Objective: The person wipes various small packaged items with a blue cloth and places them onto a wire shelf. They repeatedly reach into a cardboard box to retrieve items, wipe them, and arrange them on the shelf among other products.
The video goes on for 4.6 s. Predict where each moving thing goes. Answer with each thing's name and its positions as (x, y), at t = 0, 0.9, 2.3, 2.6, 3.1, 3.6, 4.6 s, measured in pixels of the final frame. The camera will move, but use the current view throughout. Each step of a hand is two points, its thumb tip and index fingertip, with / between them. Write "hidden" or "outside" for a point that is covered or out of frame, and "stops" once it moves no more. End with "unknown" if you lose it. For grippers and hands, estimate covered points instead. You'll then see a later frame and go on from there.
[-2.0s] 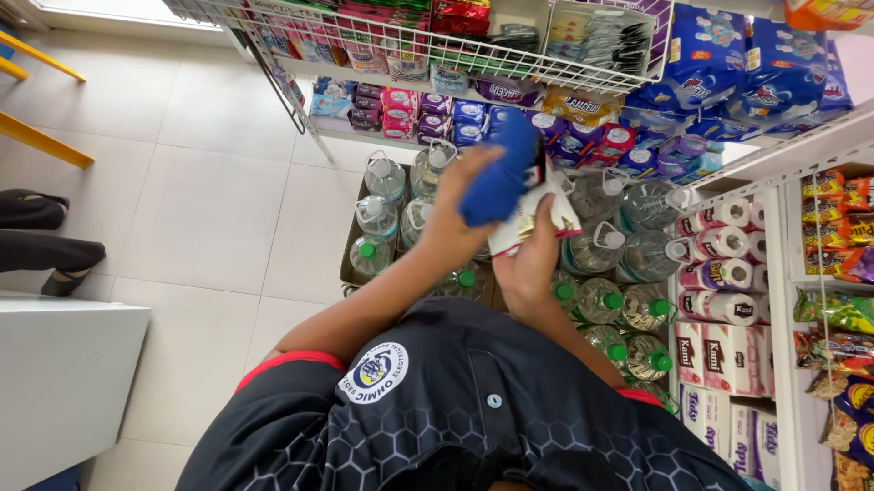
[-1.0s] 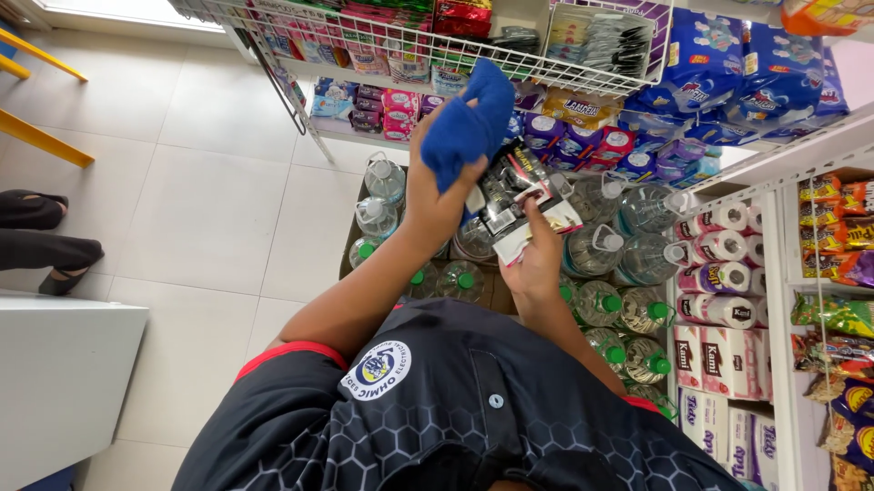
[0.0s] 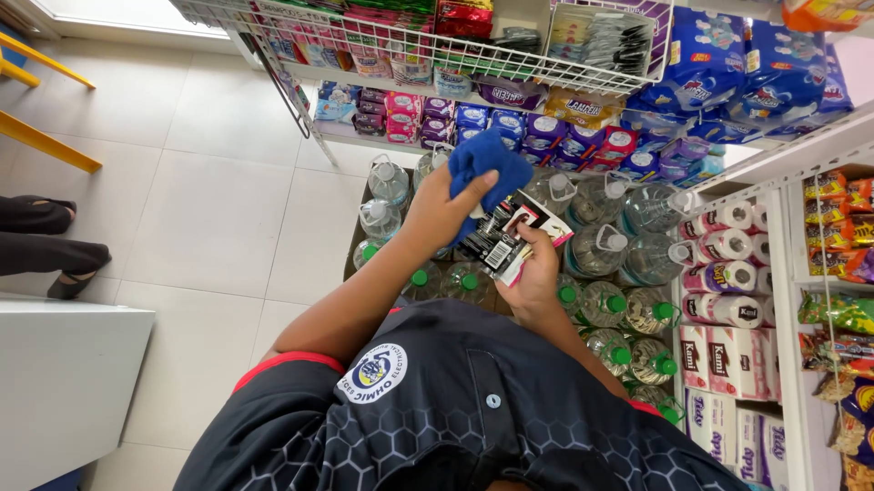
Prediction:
blue cloth: (488, 166) (437, 234) (456, 194) (465, 191) (475, 184) (462, 197) (533, 215)
black sachet pack: (497, 243) (494, 246) (473, 49) (475, 59) (453, 40) stops
white and pink Dove sachet: (535, 225) (521, 228) (501, 225) (508, 229) (517, 222) (513, 229) hidden
left hand: (493, 183)/(487, 160) (464, 224)/(491, 214) (469, 51)/(467, 43) (466, 63)/(462, 64) (480, 96)/(480, 65) (463, 201)/(456, 162) (551, 233)/(563, 189)
right hand: (523, 226)/(508, 211) (513, 213)/(484, 217) (477, 225)/(481, 208) (487, 221)/(494, 206) (501, 215)/(500, 202) (525, 209)/(503, 201) (555, 208)/(529, 184)

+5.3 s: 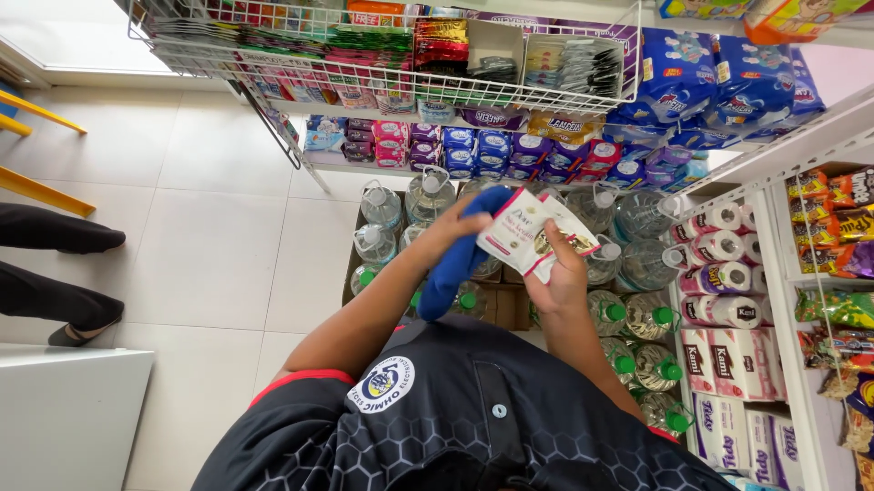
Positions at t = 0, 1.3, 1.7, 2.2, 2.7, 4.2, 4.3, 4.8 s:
blue cloth: (457, 252) (528, 206) (536, 215) (466, 210) (416, 201) (463, 225) (466, 224) (472, 220)
white and pink Dove sachet: (522, 229) hidden hidden (503, 246) (516, 226) (455, 83) (464, 68) (466, 56)
white and pink Dove sachet: (571, 235) (551, 237) (555, 249) (551, 248) (562, 234) (512, 235) (514, 237) (517, 231)
left hand: (488, 220)/(503, 198) (543, 249)/(529, 195) (557, 241)/(561, 200) (472, 179)/(466, 189) (406, 167)/(404, 161) (436, 99)/(443, 90) (440, 82)/(447, 68) (449, 65)/(456, 57)
right hand: (550, 223)/(538, 201) (533, 227)/(515, 209) (546, 231)/(529, 206) (535, 239)/(516, 225) (547, 222)/(533, 206) (477, 225)/(478, 206) (480, 224)/(480, 206) (485, 219)/(485, 204)

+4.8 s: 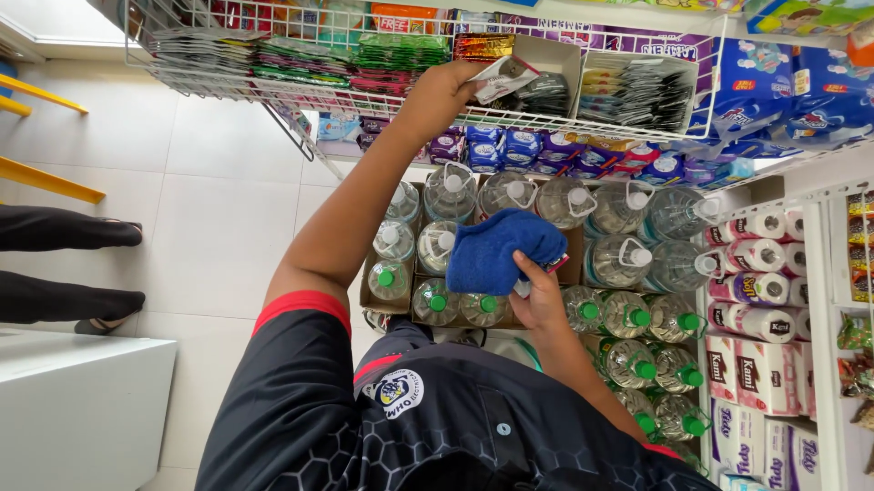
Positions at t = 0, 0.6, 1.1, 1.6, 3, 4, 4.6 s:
blue cloth: (501, 252) (502, 250) (515, 244) (518, 254) (531, 300) (420, 295) (422, 289)
white and pink Dove sachet: (503, 79) (495, 100) (478, 133) (478, 133) (478, 133) (478, 133) hidden
white and pink Dove sachet: (550, 266) (550, 264) (532, 275) (551, 261) hidden (533, 69) (496, 105)
left hand: (482, 88)/(490, 77) (469, 90)/(468, 86) (509, 289)/(529, 199) (505, 304)/(496, 238) (525, 339)/(505, 319) (411, 307)/(405, 301) (415, 299)/(409, 294)
right hand: (516, 254)/(515, 233) (518, 252)/(514, 233) (541, 243)/(521, 224) (580, 253)/(543, 230) (552, 246)/(527, 230) (545, 77)/(557, 61) (505, 114)/(504, 105)

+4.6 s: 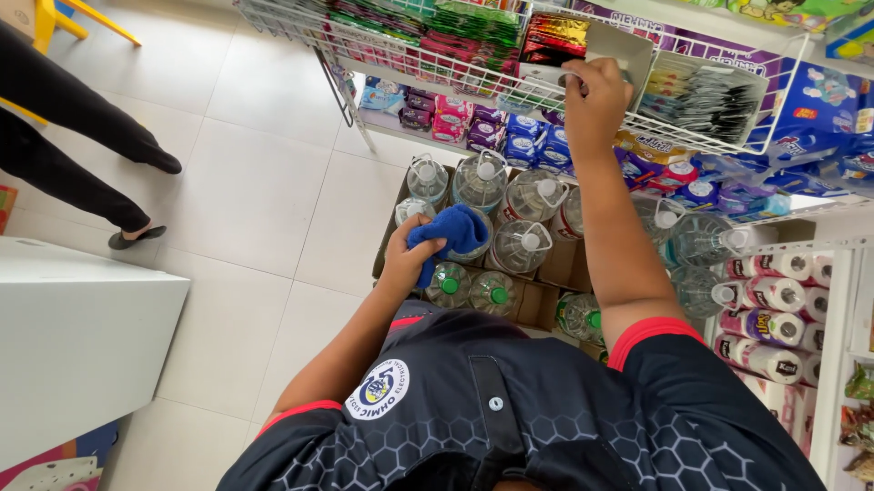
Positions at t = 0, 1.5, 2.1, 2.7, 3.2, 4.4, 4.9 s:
blue cloth: (449, 235) (595, 250) (590, 228) (592, 232) (598, 233) stops
white and pink Dove sachet: (549, 76) (521, 68) stops
stack of black and silver sachets: (665, 93) (665, 93) (665, 93) (666, 87) (663, 81) (664, 76) (665, 66)
left hand: (441, 243)/(436, 238) (618, 125)/(632, 116) (622, 110)/(680, 63) (627, 112)/(664, 54) (620, 105)/(652, 59) (621, 102)/(647, 66) (618, 92)/(649, 58)
right hand: (563, 77)/(564, 67) (600, 244)/(616, 226) (590, 227)/(604, 205) (593, 228)/(604, 209) (597, 229)/(610, 208) (596, 230)/(609, 213) (599, 232)/(613, 215)

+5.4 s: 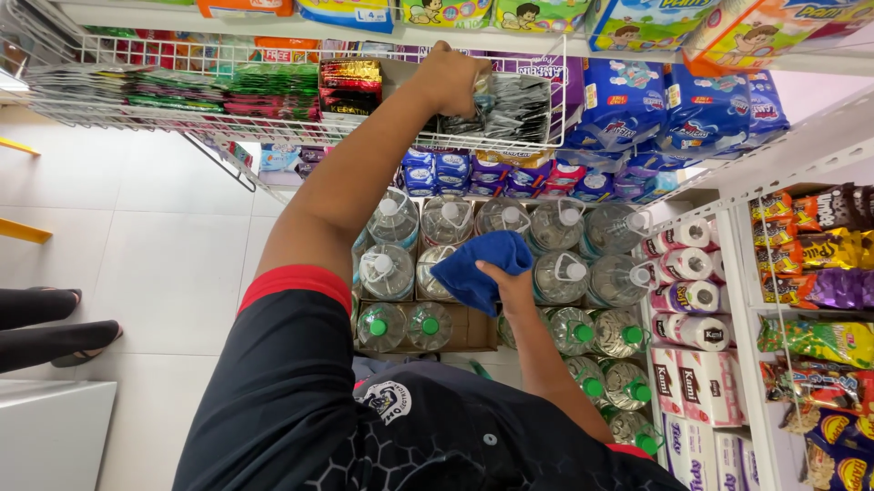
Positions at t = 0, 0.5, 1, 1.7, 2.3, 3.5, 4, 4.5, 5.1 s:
blue cloth: (481, 267) (483, 266) (488, 249) (482, 354) outside outside outside outside (414, 436)
stack of black and silver sachets: (482, 93) (464, 81) (428, 90) (406, 341) outside (517, 458) (535, 463) outside outside
left hand: (463, 115)/(483, 78) (459, 88)/(466, 47) (423, 82)/(426, 52) (418, 314)/(443, 295) outside (515, 453)/(501, 420) (520, 457)/(517, 429) (505, 462)/(522, 483) (387, 432)/(401, 419)
right hand: (480, 264)/(495, 241) (481, 262)/(496, 239) (496, 236)/(510, 218) (452, 341)/(488, 332) outside outside outside outside (436, 431)/(447, 410)

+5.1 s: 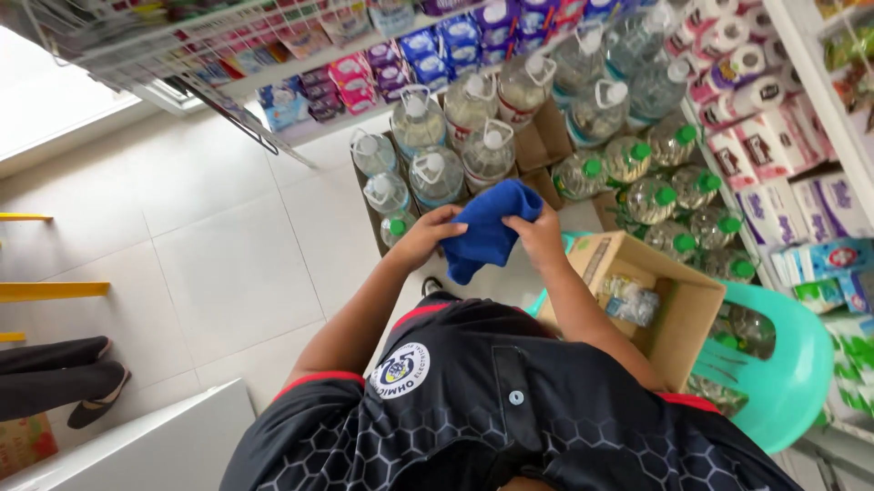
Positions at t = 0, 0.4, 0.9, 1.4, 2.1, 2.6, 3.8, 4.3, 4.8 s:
blue cloth: (488, 229) (495, 212) (519, 192) (521, 161) (420, 187) (353, 317) (168, 403) (151, 420) (112, 399)
left hand: (464, 228)/(471, 220) (416, 191)/(423, 181) outside outside (368, 233)/(361, 221) (360, 346)/(342, 315) (101, 490)/(103, 407) (117, 441)/(100, 409) (49, 445)/(46, 397)
right hand: (505, 219)/(509, 199) (524, 196)/(519, 179) (543, 156)/(533, 146) (535, 123)/(527, 127) (424, 165)/(415, 152) (353, 297)/(338, 284) (331, 210)/(328, 208) (175, 306)/(170, 311) (148, 363)/(119, 350)

